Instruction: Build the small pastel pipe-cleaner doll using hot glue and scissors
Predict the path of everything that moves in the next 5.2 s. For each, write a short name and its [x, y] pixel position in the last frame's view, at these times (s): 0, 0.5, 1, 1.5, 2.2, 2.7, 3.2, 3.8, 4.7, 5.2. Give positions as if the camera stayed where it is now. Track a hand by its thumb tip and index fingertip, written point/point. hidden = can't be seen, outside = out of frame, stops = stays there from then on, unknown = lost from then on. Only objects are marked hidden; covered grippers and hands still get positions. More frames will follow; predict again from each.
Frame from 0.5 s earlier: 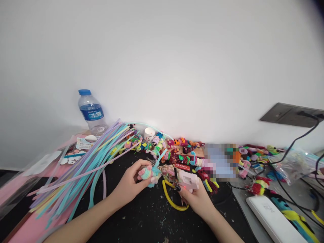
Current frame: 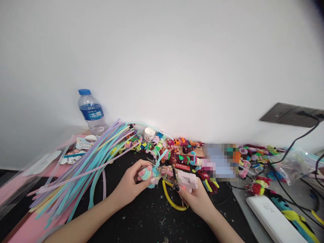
pastel pipe-cleaner doll: [150, 175] [150, 174] [148, 174] stops
left hand: [152, 178]/[153, 168] [151, 177]/[152, 167] [151, 175]/[151, 166] [150, 174]/[150, 166] [149, 170]/[148, 162] [150, 172]/[149, 165] stops

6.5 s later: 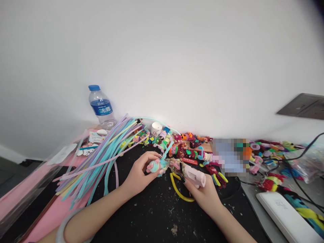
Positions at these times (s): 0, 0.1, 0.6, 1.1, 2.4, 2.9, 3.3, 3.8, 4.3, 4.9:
pastel pipe-cleaner doll: [157, 166] [157, 166] [157, 163] [158, 165] [164, 176] stops
pink hot glue gun: [190, 173] [190, 173] [194, 172] [198, 158] stops
left hand: [159, 169]/[160, 162] [160, 169]/[159, 162] [159, 166]/[158, 159] [159, 167]/[159, 161] [165, 178]/[165, 167] stops
right hand: [185, 179]/[185, 181] [185, 179]/[184, 181] [189, 177]/[186, 170] [201, 164]/[203, 153] [185, 179]/[176, 178] [184, 180]/[175, 180] [182, 181]/[174, 181] stops

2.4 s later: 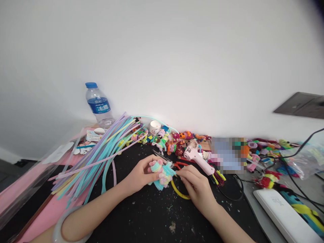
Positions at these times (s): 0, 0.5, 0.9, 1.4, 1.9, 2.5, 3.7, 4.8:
right hand: [183, 177]/[175, 176] [182, 178]/[173, 177] [181, 179]/[172, 179] [180, 179]/[172, 179] [180, 179]/[172, 180] [179, 179]/[171, 181] [181, 178]/[169, 172] [180, 179]/[170, 173]

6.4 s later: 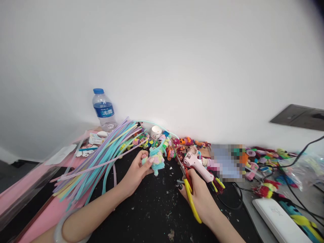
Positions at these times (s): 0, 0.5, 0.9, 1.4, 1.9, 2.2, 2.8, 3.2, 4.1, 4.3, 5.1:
pastel pipe-cleaner doll: [155, 160] [157, 163] [159, 169] [161, 171] [162, 171] [161, 169] [151, 156] [149, 153] [151, 154] [153, 157] [154, 158]
scissors with red and yellow handles: [185, 177] [182, 179] [179, 182] [179, 183] [179, 184] [181, 183] [181, 179] [179, 181] [182, 178] [180, 180] [180, 180]
left hand: [153, 158]/[150, 159] [155, 162]/[150, 162] [159, 167]/[152, 167] [161, 169]/[153, 169] [161, 170]/[153, 169] [160, 169]/[152, 169] [150, 155]/[143, 158] [148, 154]/[143, 155] [150, 156]/[143, 158] [152, 160]/[146, 160] [153, 161]/[146, 161]
right hand: [182, 187]/[187, 185] [181, 188]/[188, 188] [179, 190]/[186, 191] [177, 191]/[186, 193] [176, 189]/[185, 195] [176, 188]/[185, 194] [180, 188]/[187, 187] [178, 188]/[187, 190] [179, 191]/[185, 186] [178, 191]/[183, 184] [175, 190]/[187, 190]

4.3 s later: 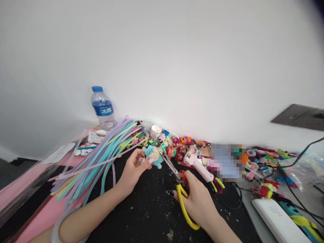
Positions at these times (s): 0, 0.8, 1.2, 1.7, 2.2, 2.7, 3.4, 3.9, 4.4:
pastel pipe-cleaner doll: [153, 157] [154, 158] [155, 159] [155, 160] [154, 158] [152, 159] [156, 161] [156, 159] [166, 176]
scissors with red and yellow handles: [180, 180] [179, 180] [180, 181] [180, 181] [183, 175] [173, 178] [174, 186] stops
left hand: [152, 159]/[145, 159] [152, 160]/[145, 160] [153, 160]/[146, 161] [154, 160]/[148, 162] [152, 158]/[145, 161] [153, 161]/[148, 157] [157, 166]/[156, 154] [157, 164]/[154, 154] [165, 184]/[163, 166]
right hand: [177, 190]/[183, 184] [175, 190]/[186, 190] [174, 191]/[185, 190] [175, 190]/[186, 191] [181, 182]/[189, 186] [181, 181]/[180, 175] [185, 177]/[182, 170] [187, 175]/[184, 170] [177, 183]/[174, 174]

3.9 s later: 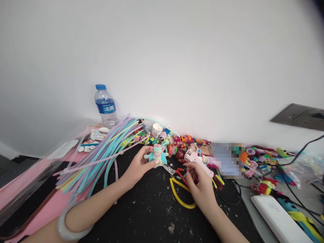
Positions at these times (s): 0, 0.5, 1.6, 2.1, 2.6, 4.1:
pastel pipe-cleaner doll: [157, 155] [167, 172] [170, 173] [149, 143] [148, 144] hidden
long pink pipe cleaner: [104, 159] [104, 159] [104, 159] [104, 159] [104, 159] [116, 116]
left hand: [159, 160]/[155, 151] [166, 179]/[165, 162] [167, 181]/[169, 164] [147, 147]/[147, 142] [145, 146]/[145, 143] unknown
right hand: [188, 172]/[185, 166] [178, 179]/[175, 171] [178, 178]/[178, 181] [189, 171]/[190, 179] [183, 169]/[179, 164] [122, 125]/[119, 127]

